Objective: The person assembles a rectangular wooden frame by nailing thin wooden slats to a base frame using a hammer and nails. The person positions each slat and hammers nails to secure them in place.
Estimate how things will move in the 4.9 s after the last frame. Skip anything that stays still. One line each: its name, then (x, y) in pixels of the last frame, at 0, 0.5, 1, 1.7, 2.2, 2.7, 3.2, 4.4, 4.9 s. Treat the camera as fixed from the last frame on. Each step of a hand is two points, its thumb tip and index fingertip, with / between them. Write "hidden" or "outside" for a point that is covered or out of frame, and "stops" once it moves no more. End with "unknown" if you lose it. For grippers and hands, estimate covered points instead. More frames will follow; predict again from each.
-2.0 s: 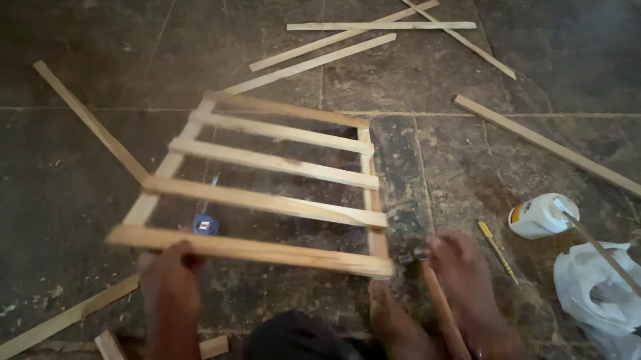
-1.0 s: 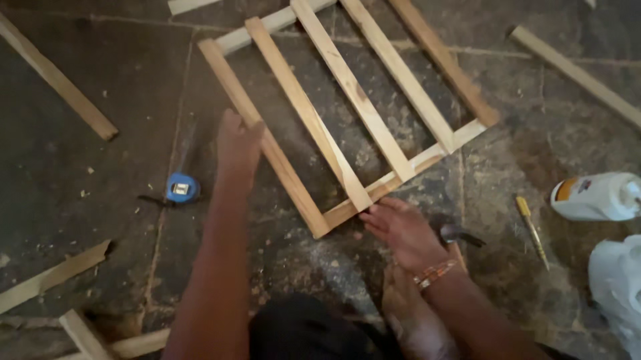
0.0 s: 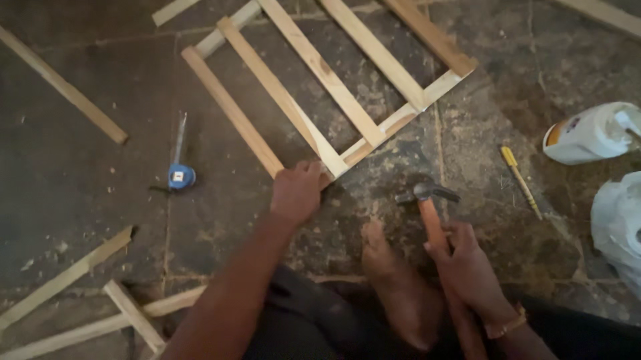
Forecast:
slatted wooden frame: (322, 68) (321, 85) (319, 94) (341, 82) (308, 83) stops
claw hammer with wooden handle: (446, 265) (447, 272) (453, 274) (462, 281) (462, 281) (462, 281) (462, 281) (453, 269) (451, 238)
small metal nail: hidden hidden hidden hidden (475, 192) (383, 190) (315, 156) (318, 157) (322, 157)
left hand: (316, 183)/(318, 170) (312, 186)/(317, 165) (308, 184)/(311, 164) (306, 168)/(310, 148) (356, 182)/(358, 160) (374, 198)/(378, 192) (310, 146)/(311, 141) (313, 153)/(316, 147) (317, 153)/(316, 150)
right hand: (431, 245)/(447, 227) (423, 239)/(433, 227) (427, 238)/(433, 238) (527, 200)/(530, 199) (485, 186)/(480, 180) (391, 185)/(385, 190) (448, 235)/(469, 219) (429, 263)/(438, 264) (434, 280)/(448, 267)

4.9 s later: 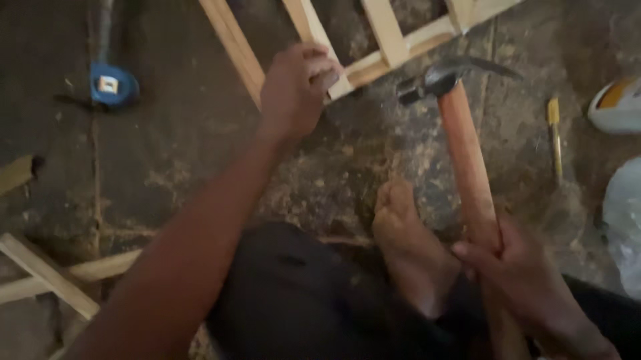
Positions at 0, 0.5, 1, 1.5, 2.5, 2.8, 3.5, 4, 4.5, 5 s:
slatted wooden frame: (383, 28) (383, 28) (383, 28) (383, 28) (379, 39) (377, 43) (379, 44) (373, 33) outside outside
claw hammer with wooden handle: (479, 200) (485, 167) (433, 128) (417, 127) (463, 225) (462, 229) (462, 225) (464, 224) (458, 193) (460, 213)
left hand: (334, 70)/(331, 64) (334, 73)/(332, 66) (335, 72)/(333, 65) (330, 74)/(328, 61) (319, 77)/(323, 49) (321, 73)/(323, 49) (325, 72)/(319, 49) (322, 62)/(306, 35) (325, 61)/(292, 39) (324, 59)/(308, 56)
right hand: (453, 243)/(465, 229) (456, 221)/(477, 218) (434, 183)/(450, 128) (429, 172)/(429, 126) (460, 234)/(464, 196) (456, 233)/(465, 196) (456, 230)/(466, 193) (460, 229)/(468, 192) (459, 221)/(464, 183) (455, 229)/(468, 192)

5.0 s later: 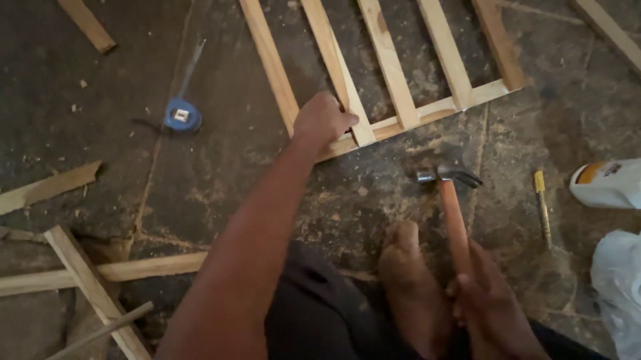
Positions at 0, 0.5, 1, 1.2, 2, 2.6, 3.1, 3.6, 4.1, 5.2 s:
slatted wooden frame: (389, 55) (394, 79) (394, 84) (395, 84) (392, 80) (397, 86) (394, 82) (395, 81) (396, 68) (391, 86)
claw hammer with wooden handle: (462, 260) (463, 263) (464, 263) (465, 262) (431, 169) (422, 181) (446, 173) (430, 189) (441, 264) (441, 264)
left hand: (353, 119)/(339, 115) (356, 120)/(342, 114) (355, 119)/(340, 111) (355, 119)/(337, 110) (360, 120)/(335, 111) (362, 118)/(337, 109) (359, 119)/(338, 114) (356, 119)/(342, 113) (359, 115)/(345, 116) (419, 120)/(423, 118)
right hand: (458, 274)/(468, 243) (459, 271)/(465, 241) (458, 268)/(467, 240) (461, 273)/(467, 240) (439, 212)/(443, 172) (435, 217)/(433, 184) (437, 212)/(445, 178) (436, 232)/(438, 194) (526, 221)/(525, 220) (433, 115)/(453, 96)

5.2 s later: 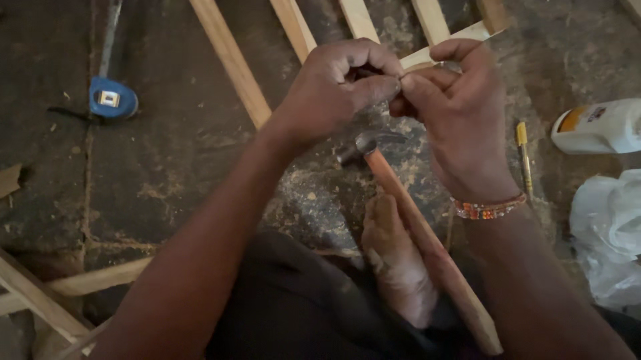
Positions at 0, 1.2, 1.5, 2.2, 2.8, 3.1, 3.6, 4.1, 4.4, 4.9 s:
slatted wooden frame: (356, 25) (356, 25) (356, 25) (356, 25) (359, 52) (353, 49) (348, 39) (361, 27) (365, 8) (365, 8)
claw hammer with wooden handle: (426, 238) (437, 181) (405, 154) (402, 154) (395, 155) (404, 154) (407, 145) (438, 224) (439, 246) (438, 240)
small metal nail: (400, 79) (327, 105) hidden hidden hidden hidden hidden hidden hidden hidden
left hand: (395, 83)/(400, 79) (326, 100)/(323, 95) (318, 99)/(320, 80) (319, 99)/(318, 84) (305, 82)/(310, 64) (304, 83)/(310, 65) (303, 82)/(311, 63) (329, 116)/(323, 60) (335, 114)/(329, 65) (314, 115)/(310, 68)
right hand: (412, 76)/(434, 48) (438, 230)/(460, 190) (418, 191)/(415, 152) (419, 194)/(416, 162) (418, 188)/(410, 156) (421, 186)/(413, 160) (419, 185)/(418, 150) (428, 236)/(431, 198) (431, 252)/(434, 221) (529, 172)/(529, 174)

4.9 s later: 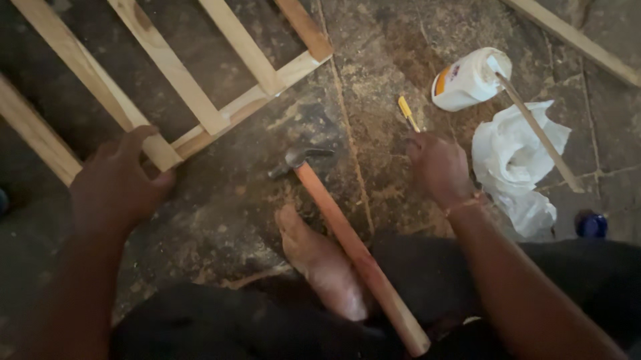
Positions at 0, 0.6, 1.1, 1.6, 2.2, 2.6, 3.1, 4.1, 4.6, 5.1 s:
claw hammer with wooden handle: (355, 248) (355, 248) (355, 248) (355, 248) (355, 248) (355, 248) (337, 242) (304, 179) (285, 172) (276, 165)
small metal nail: hidden hidden hidden hidden hidden (307, 194) (198, 139) (207, 131) (205, 132) hidden
left hand: (175, 174)/(152, 131) (167, 186)/(146, 141) (209, 198)/(201, 177) (243, 210)/(238, 194) (306, 226)/(303, 207) (302, 203)/(302, 197) (196, 121)/(192, 114) (200, 130)/(173, 99) (200, 132)/(171, 100) (194, 134)/(170, 103)
right hand: (412, 145)/(415, 146) (399, 154)/(404, 155) (407, 163)/(408, 149) (408, 168)/(407, 168) (375, 170)/(364, 181) (313, 183)/(295, 195) (325, 234)/(325, 232) (308, 207)/(311, 157) (296, 201)/(284, 166) (296, 201)/(277, 153)

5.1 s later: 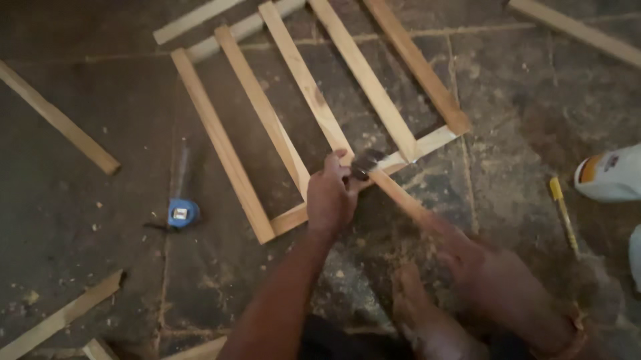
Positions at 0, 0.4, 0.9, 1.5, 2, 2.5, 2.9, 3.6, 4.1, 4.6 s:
slatted wooden frame: (312, 92) (312, 92) (312, 92) (332, 135) (340, 147) (338, 154) (338, 156) (340, 159) stops
claw hammer with wooden handle: (431, 222) (468, 280) (478, 295) (479, 302) (481, 302) (479, 303) (476, 301) (453, 219) (435, 195) (429, 211)
left hand: (356, 176)/(346, 149) (346, 178)/(344, 147) (354, 173)/(349, 155) (355, 166)/(350, 155) (358, 157)/(340, 149) (351, 157)/(334, 146) (351, 156)/(340, 149) (358, 159)/(345, 151) (355, 158)/(346, 149) (353, 154)/(346, 146)
right hand: (438, 260)/(429, 210) (472, 310)/(475, 268) (471, 310)/(476, 275) (471, 305)/(471, 276) (472, 305)/(465, 287) (470, 305)/(466, 289) (469, 310)/(465, 297) (468, 259)/(469, 205) (455, 229)/(444, 180) (456, 237)/(437, 188)

